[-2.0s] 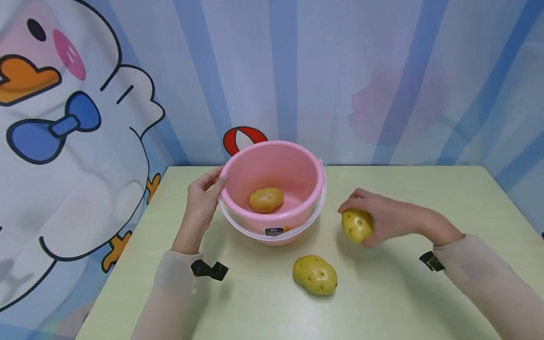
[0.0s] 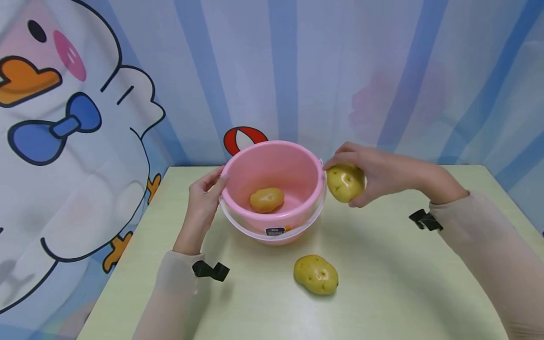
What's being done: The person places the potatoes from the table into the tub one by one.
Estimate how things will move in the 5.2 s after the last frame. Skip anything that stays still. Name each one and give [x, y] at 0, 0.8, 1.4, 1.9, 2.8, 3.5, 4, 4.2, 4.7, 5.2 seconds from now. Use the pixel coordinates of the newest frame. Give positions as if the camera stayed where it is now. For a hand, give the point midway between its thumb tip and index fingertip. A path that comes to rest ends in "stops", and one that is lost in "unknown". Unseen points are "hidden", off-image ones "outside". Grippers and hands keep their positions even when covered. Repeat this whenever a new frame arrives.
round yellow potato: [345, 182] [322, 169] [307, 170] [299, 173] [290, 199] stops
right hand: [331, 185] [310, 175] [296, 175] [290, 178] [294, 173] [301, 173] [304, 175] [304, 177] [308, 185] [313, 196]

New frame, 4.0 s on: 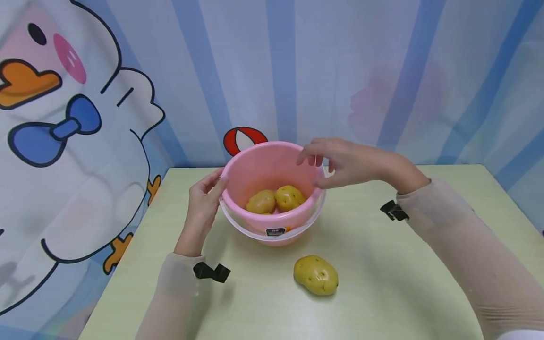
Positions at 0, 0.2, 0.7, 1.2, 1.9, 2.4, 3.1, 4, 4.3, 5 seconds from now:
right hand: [303, 174] [303, 177] [307, 184] [312, 195] [315, 224] [315, 248] [318, 266] [316, 272] [313, 274] [311, 277]

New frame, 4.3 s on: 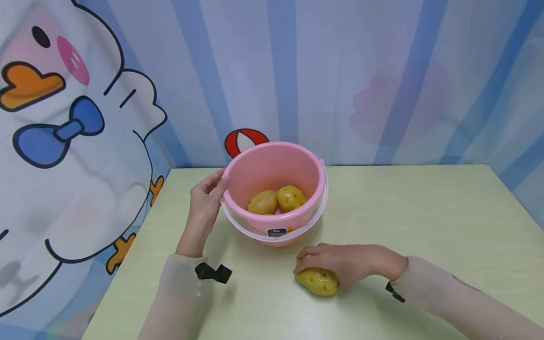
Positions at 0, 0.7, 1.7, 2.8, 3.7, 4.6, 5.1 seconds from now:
large oblong yellow potato: [317, 278] [317, 280] [318, 282] [333, 269] [354, 250] [363, 222] [358, 202]
right hand: [314, 274] [313, 277] [311, 279] [323, 266] [340, 248] [347, 221] [341, 204]

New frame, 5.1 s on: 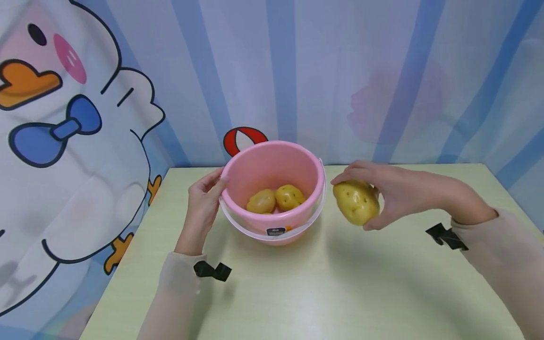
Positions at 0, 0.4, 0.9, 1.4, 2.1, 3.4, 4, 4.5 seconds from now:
large oblong yellow potato: [357, 201] [346, 189] [328, 179] [317, 175] [300, 173] [291, 206] stops
right hand: [340, 203] [329, 191] [316, 183] [305, 181] [288, 177] [286, 175] [287, 171] [305, 164]

